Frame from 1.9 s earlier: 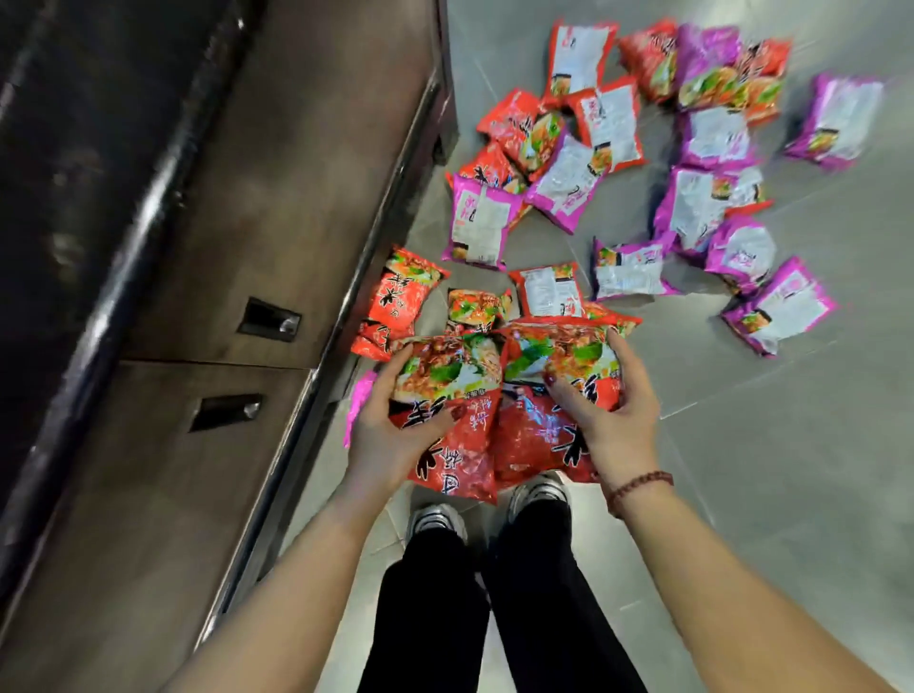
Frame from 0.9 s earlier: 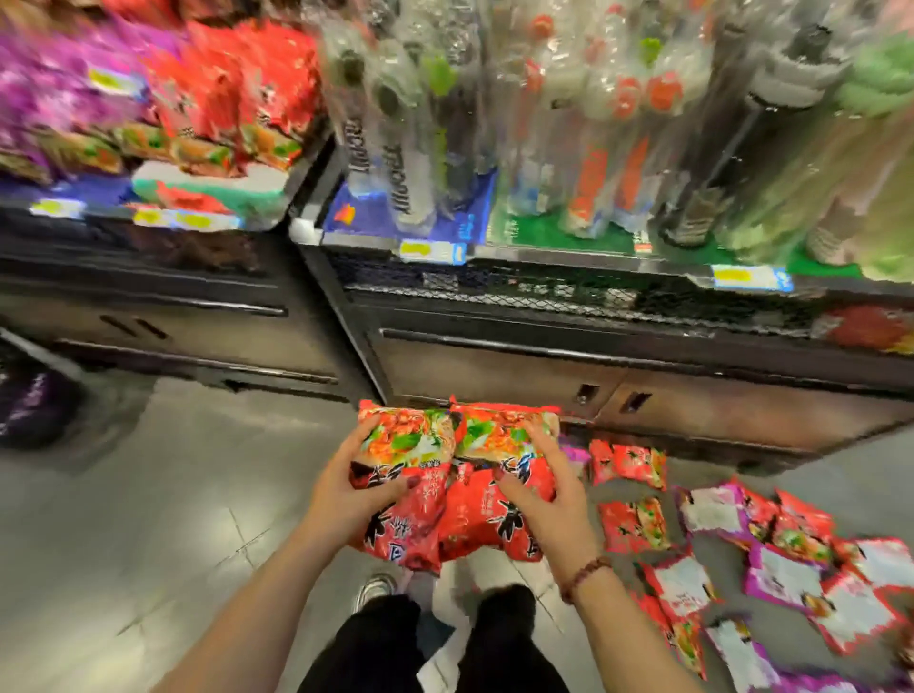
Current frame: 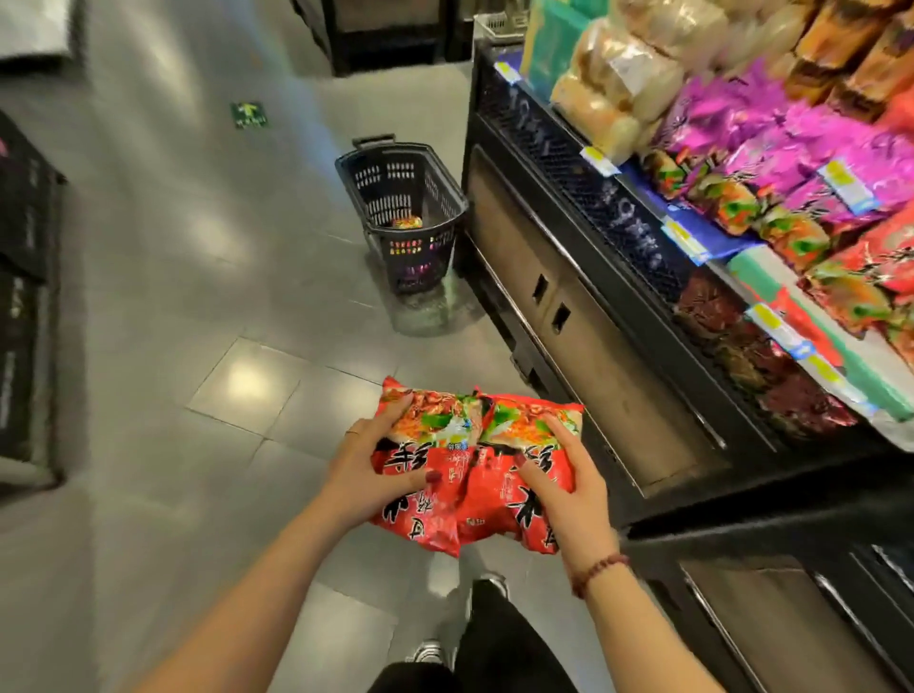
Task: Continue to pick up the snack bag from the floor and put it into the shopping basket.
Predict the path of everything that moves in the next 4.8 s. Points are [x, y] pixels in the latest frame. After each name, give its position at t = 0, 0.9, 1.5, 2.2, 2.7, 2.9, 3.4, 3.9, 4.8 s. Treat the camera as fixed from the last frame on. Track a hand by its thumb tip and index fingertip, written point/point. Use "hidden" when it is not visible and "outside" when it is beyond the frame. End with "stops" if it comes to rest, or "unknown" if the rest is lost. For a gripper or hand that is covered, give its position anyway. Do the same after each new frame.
red noodle snack bag: [424, 464] [340, 191] [323, 106] [368, 56] [395, 91] [401, 142] [403, 210] [408, 217] [411, 200]
red noodle snack bag: [520, 472] [394, 170] [361, 92] [400, 66] [409, 107] [414, 146] [416, 214] [417, 229] [415, 203]
left hand: [439, 472]/[409, 392] [349, 200]/[325, 159] [325, 116]/[319, 79] [369, 65]/[378, 40] [394, 91]/[411, 91] [398, 148]/[412, 138] [403, 214]/[413, 204] [407, 224]/[419, 217] [393, 148]/[406, 153]
right hand: [521, 459]/[546, 417] [395, 175]/[404, 153] [366, 101]/[378, 82] [400, 74]/[418, 69] [408, 115]/[427, 112] [412, 157]/[428, 148] [414, 217]/[428, 218] [414, 234]/[428, 231] [404, 162]/[418, 175]

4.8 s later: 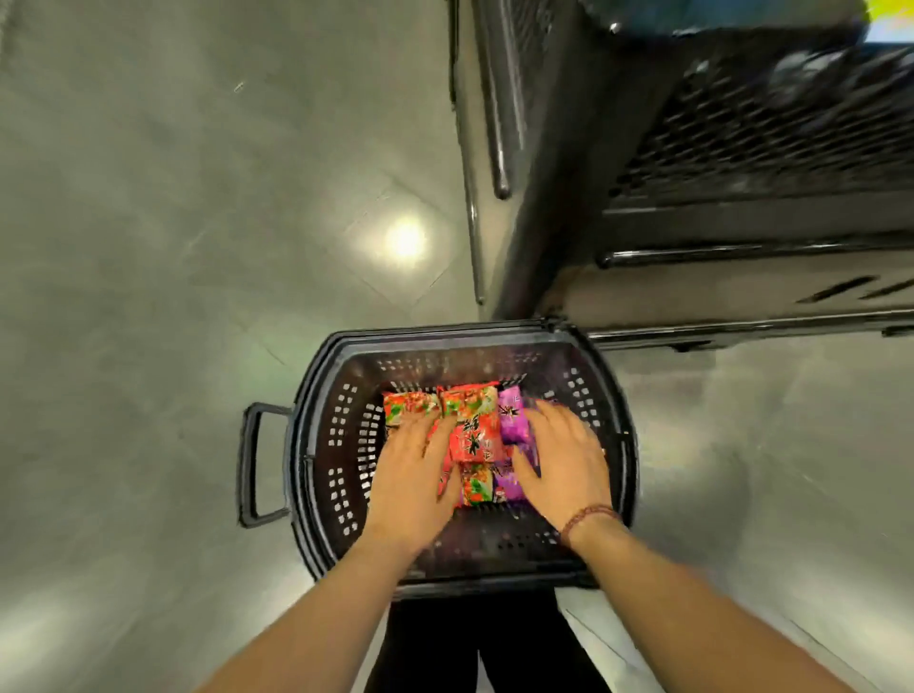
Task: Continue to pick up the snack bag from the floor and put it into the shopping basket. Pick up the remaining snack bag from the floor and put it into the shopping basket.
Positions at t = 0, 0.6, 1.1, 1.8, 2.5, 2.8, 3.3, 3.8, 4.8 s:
left hand: [456, 467]/[449, 424] outside outside outside outside outside outside outside outside
right hand: [515, 449]/[527, 419] outside outside outside outside outside outside outside outside

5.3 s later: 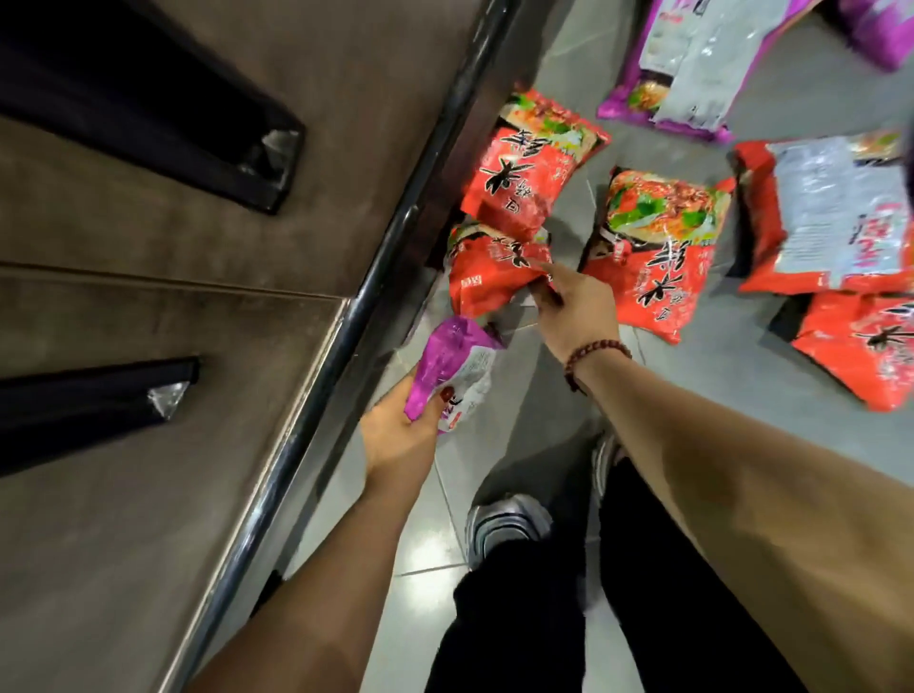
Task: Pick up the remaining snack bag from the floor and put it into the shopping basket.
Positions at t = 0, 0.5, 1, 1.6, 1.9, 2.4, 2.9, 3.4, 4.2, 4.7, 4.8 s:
purple noodle snack bag: [453, 372] [545, 481] hidden hidden hidden hidden hidden hidden hidden hidden hidden
red noodle snack bag: [496, 267] hidden hidden hidden hidden hidden hidden hidden hidden outside outside
left hand: [433, 398]/[446, 383] [516, 591]/[502, 568] unknown

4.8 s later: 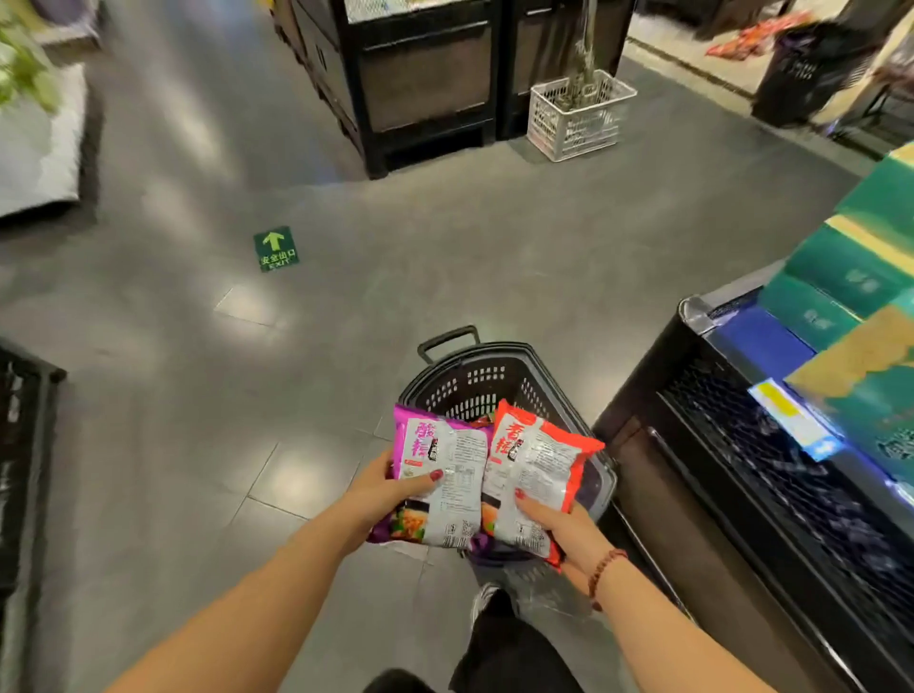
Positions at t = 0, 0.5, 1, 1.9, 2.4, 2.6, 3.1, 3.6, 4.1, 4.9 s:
purple noodle snack bag: [434, 479] [476, 347] [498, 362] [499, 427] [494, 423] [493, 421] [502, 366] hidden hidden hidden
red noodle snack bag: [531, 479] [556, 406] [547, 440] [523, 483] [522, 479] [519, 477] [509, 480] [509, 480] hidden hidden
left hand: [446, 482]/[433, 460] [463, 359]/[473, 339] [482, 364]/[493, 352] [488, 425]/[498, 402] [493, 446]/[511, 432] [493, 442]/[511, 428] [517, 406]/[531, 404] [568, 521]/[599, 521] outside unknown
right hand: [509, 502]/[511, 482] [524, 382]/[544, 381] [524, 405]/[542, 406] [517, 459]/[526, 470] [502, 461]/[525, 447] [507, 458]/[530, 449] [540, 449]/[562, 449] [571, 615]/[622, 651] outside unknown

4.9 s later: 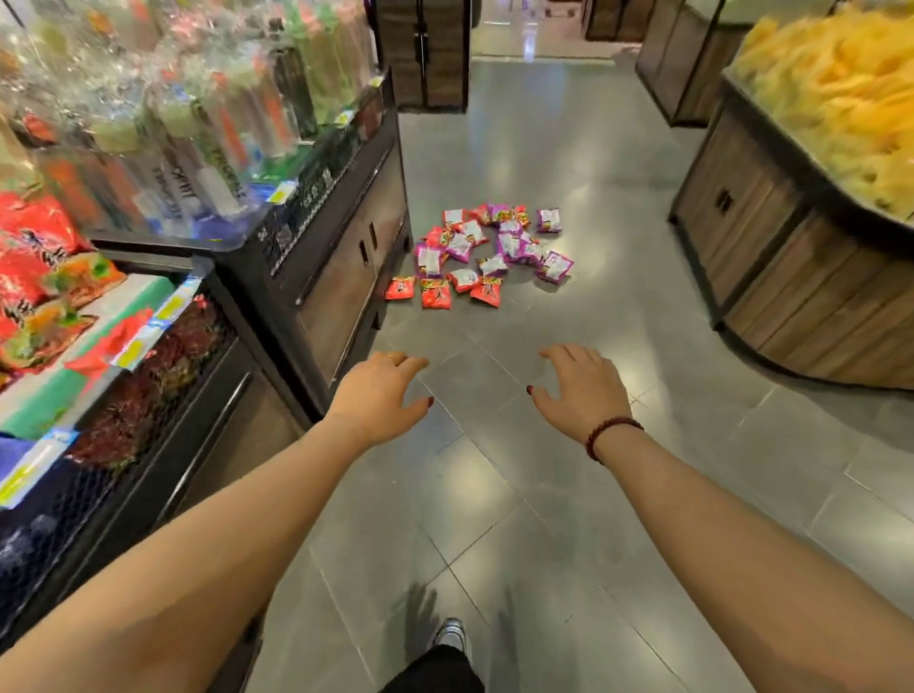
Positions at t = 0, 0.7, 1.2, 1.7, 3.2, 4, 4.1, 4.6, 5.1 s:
red noodle snack bag: [436, 293] [436, 293] [436, 293] [436, 293] [435, 291] [432, 261] [433, 245] [425, 160] [422, 128]
red noodle snack bag with white label: [463, 280] [463, 280] [463, 280] [463, 280] [460, 277] [463, 255] [464, 242] [458, 160] [457, 128]
left hand: [433, 395]/[427, 355] [478, 212]/[470, 197] [460, 167]/[456, 158] [438, 141]/[433, 139] [437, 291]/[426, 280] [435, 257]/[424, 250] [434, 243]/[424, 233] [428, 158]/[420, 142] [429, 125]/[412, 111]
right hand: [532, 385]/[543, 353] [539, 208]/[544, 194] [511, 166]/[515, 159] [488, 144]/[491, 139] [457, 280]/[460, 267] [457, 254]/[462, 245] [457, 240]/[463, 231] [453, 160]/[459, 146] [453, 128]/[454, 115]

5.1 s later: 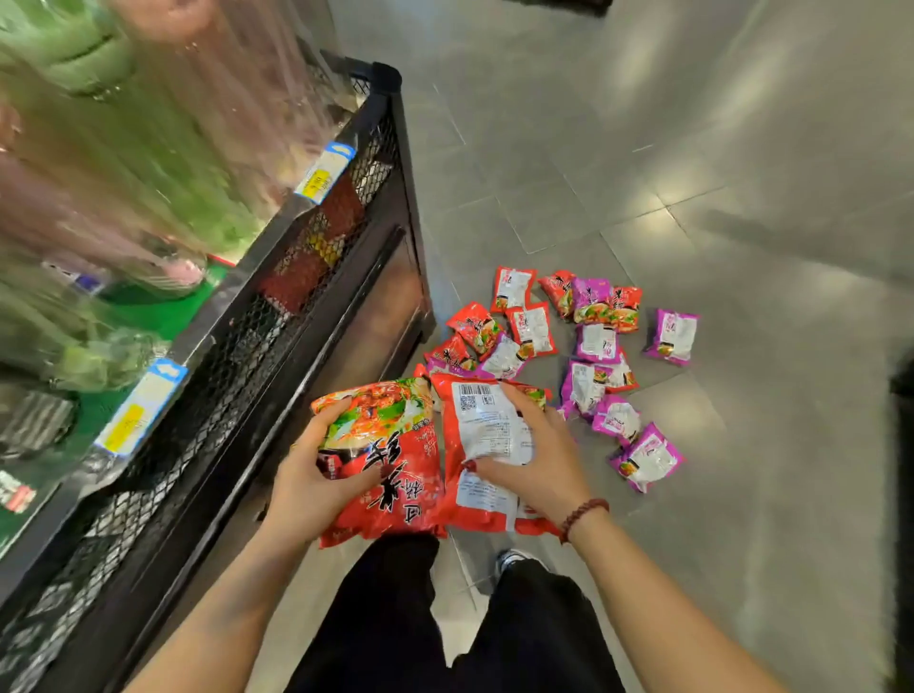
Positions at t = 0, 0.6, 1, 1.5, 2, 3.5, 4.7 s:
red noodle snack bag: [380, 460] outside outside hidden hidden hidden outside
red noodle snack bag with white label: [491, 454] [472, 623] outside outside hidden hidden outside
left hand: [395, 478]/[361, 405] outside outside unknown
right hand: [477, 462]/[500, 382] [466, 665]/[417, 556] outside unknown

